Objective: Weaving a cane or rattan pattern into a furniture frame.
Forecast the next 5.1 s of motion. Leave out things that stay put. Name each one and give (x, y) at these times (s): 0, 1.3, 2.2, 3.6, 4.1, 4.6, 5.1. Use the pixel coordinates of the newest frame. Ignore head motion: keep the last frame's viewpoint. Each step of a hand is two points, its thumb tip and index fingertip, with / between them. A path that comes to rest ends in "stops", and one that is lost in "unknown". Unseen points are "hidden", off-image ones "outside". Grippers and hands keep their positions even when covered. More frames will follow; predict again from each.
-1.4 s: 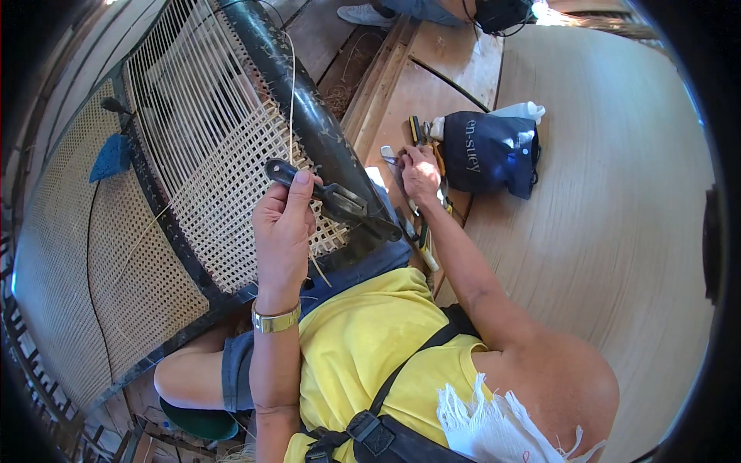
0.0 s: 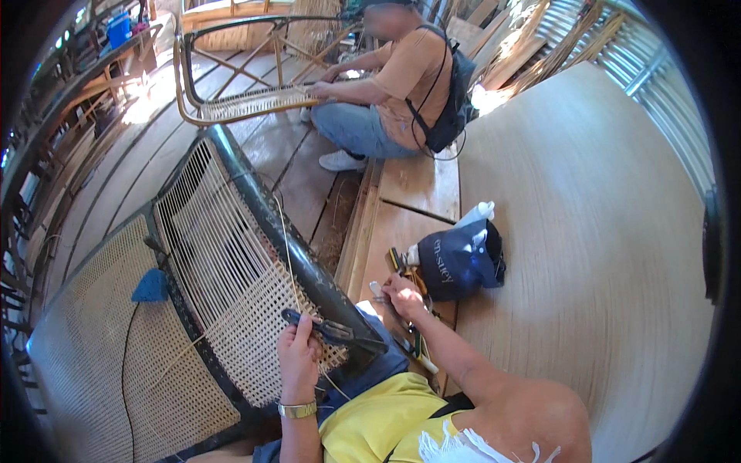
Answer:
black metal spokeshave: (329, 330) (343, 297) (288, 305) (304, 265) (352, 279) (323, 291) (315, 306)
long thin cane strand: (287, 255) (298, 246) (302, 341) (295, 397) (318, 263) (325, 270) (323, 279)
left hand: (304, 316)/(315, 323) (320, 281)/(330, 288) (300, 355)/(311, 355) (295, 422)/(303, 419) (325, 305)/(330, 302) (333, 312)/(336, 312) (316, 318)/(322, 317)
right hand: (385, 288)/(389, 285) (360, 292)/(363, 285) (292, 294)/(294, 290) (308, 259)/(312, 261) (364, 264)/(365, 274) (335, 285)/(336, 283) (323, 305)/(323, 307)

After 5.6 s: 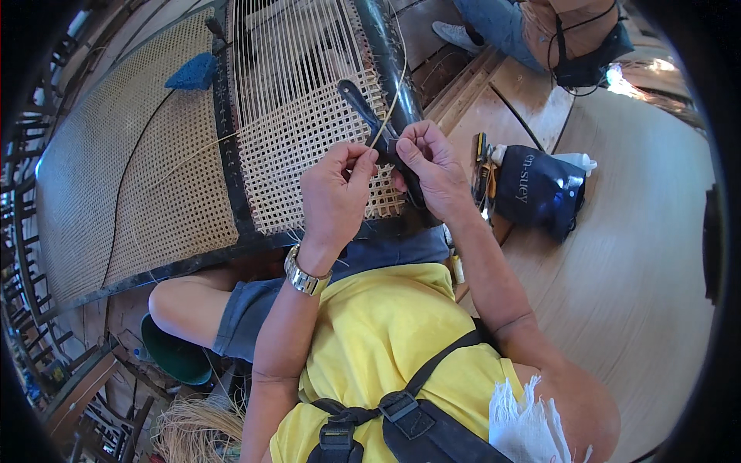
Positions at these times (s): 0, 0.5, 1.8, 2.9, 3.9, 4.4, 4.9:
black metal spokeshave: (384, 141) (373, 141) (352, 159) (319, 138) (352, 110) (382, 87) (449, 56)
long thin cane strand: (390, 110) (401, 116) (385, 121) (345, 98) (333, 171) (348, 152) (261, 256)
left hand: (372, 156)/(370, 154) (376, 156)/(378, 160) (364, 178)/(356, 199) (311, 213)/(295, 191) (247, 225)/(262, 190) (313, 209)/(308, 224) (174, 381)/(181, 385)
right hand: (401, 141)/(402, 144) (385, 148)/(388, 150) (366, 154)/(375, 165) (331, 127)/(339, 136) (365, 101)/(373, 113) (393, 78)/(399, 92) (460, 50)/(462, 65)

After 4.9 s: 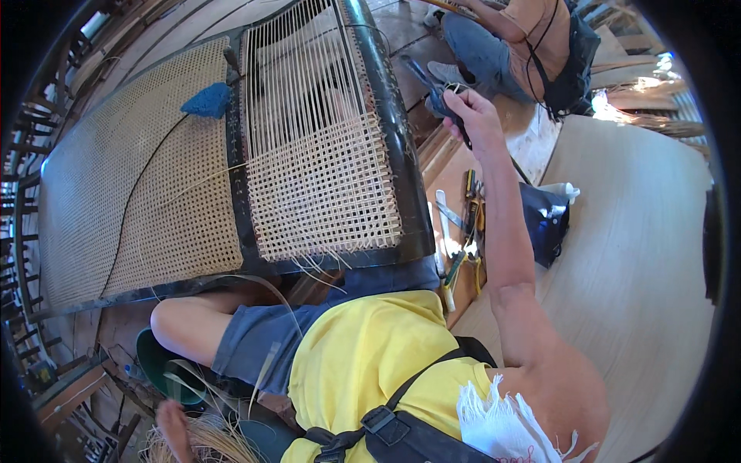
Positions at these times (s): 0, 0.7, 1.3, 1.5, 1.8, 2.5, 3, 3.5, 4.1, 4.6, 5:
black metal spokeshave: (441, 101) (438, 226) (445, 222) stops
long thin cane strand: (261, 284) (216, 244) (252, 255) (260, 220) (227, 183) (257, 224) (233, 208) (263, 214) (263, 193) (316, 196) (316, 195)
left hand: (168, 396)/(175, 402) (134, 314)/(138, 317) (127, 290)/(136, 285) (154, 273)/(165, 269) (271, 251)/(275, 247) (130, 322)/(132, 327) (171, 269)/(172, 269) (184, 237)/(187, 235) (152, 245)/(160, 235) (247, 211)/(256, 210) (294, 192)/(292, 185)
right hand: (450, 94)/(453, 108) (450, 229)/(452, 231) (487, 186)/(484, 189) (462, 202)/(461, 205) (453, 183)/(455, 162) (490, 107)/(497, 113) (444, 94)/(446, 75) (289, 210)/(295, 216) (388, 158)/(389, 155) (417, 132)/(422, 113) (337, 199)/(337, 198)

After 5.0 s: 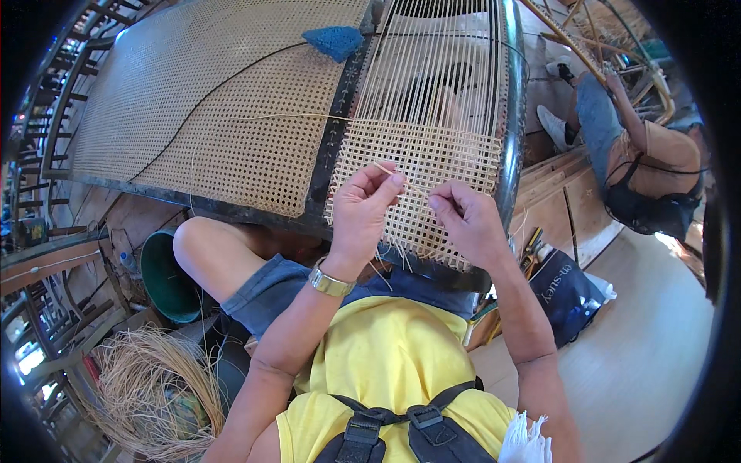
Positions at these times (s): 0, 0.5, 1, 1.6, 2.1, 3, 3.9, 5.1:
long thin cane strand: (417, 189) (424, 195) (496, 262) (428, 295) (415, 309) (443, 287) (441, 293) (464, 217)
yellow and black handled snips: hidden hidden hidden (501, 315) (503, 324) (494, 275) (492, 279) (515, 280)
left hand: (399, 177)/(398, 168) (399, 179)/(398, 174) (384, 188)/(386, 186) (298, 157)/(315, 155) (442, 251)/(443, 255) (469, 243)/(467, 247) (466, 249)/(466, 257) (410, 159)/(410, 160)
right hand: (434, 203)/(434, 201) (436, 205)/(435, 206) (438, 223)/(438, 220) (499, 300)/(513, 305) (496, 327)/(504, 320) (482, 287)/(480, 260) (474, 280)/(469, 268) (492, 282)/(500, 248)

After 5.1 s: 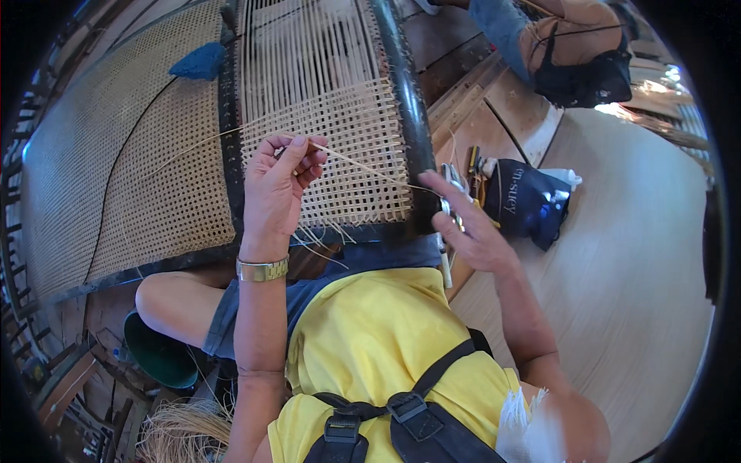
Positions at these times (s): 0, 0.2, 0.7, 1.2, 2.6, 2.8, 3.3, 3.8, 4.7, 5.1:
long thin cane strand: (373, 170) (379, 215) (406, 140) (415, 126) (381, 56) (380, 66) (384, 68) (375, 69) (367, 67) (365, 66)
left hand: (294, 141)/(295, 143) (234, 154)/(239, 151) (81, 254)/(84, 244) (119, 210)/(126, 195) (367, 72)/(363, 76) (371, 72)/(365, 79) (365, 68)/(367, 78) (355, 71)/(359, 79) (350, 71)/(349, 79) (344, 71)/(346, 79)
right hand: (434, 219)/(427, 182) (454, 247)/(443, 250) (623, 159)/(623, 166) (594, 109)/(604, 108) (399, 60)/(403, 60) (401, 65)/(404, 67) (406, 69)/(408, 72) (394, 70)/(399, 73) (384, 70)/(389, 70) (381, 67)/(386, 66)

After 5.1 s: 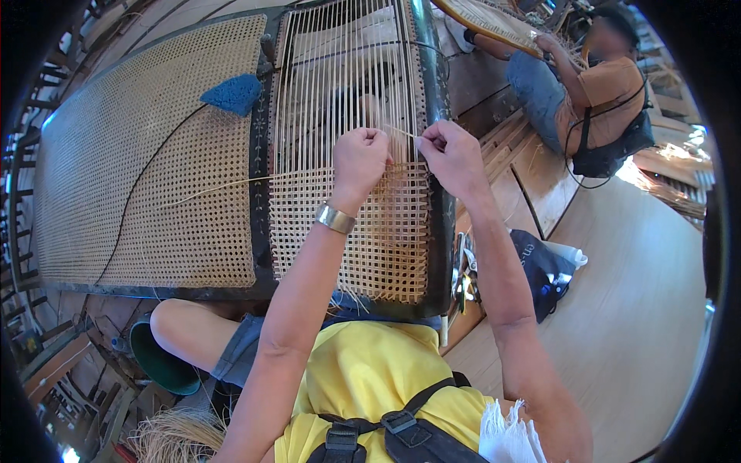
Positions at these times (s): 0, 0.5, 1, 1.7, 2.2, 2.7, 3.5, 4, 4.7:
long thin cane strand: (405, 133) (401, 132) (400, 129) (396, 131) (394, 131) (391, 130) (390, 129) (385, 128) (382, 128)
left hand: (383, 134)/(384, 141) (375, 134)/(379, 145) (372, 134)/(374, 140) (366, 134)/(371, 143) (358, 135)/(364, 146) (355, 136)/(359, 143) (353, 135)/(354, 137) (346, 134)/(351, 145) (339, 136)/(343, 147)

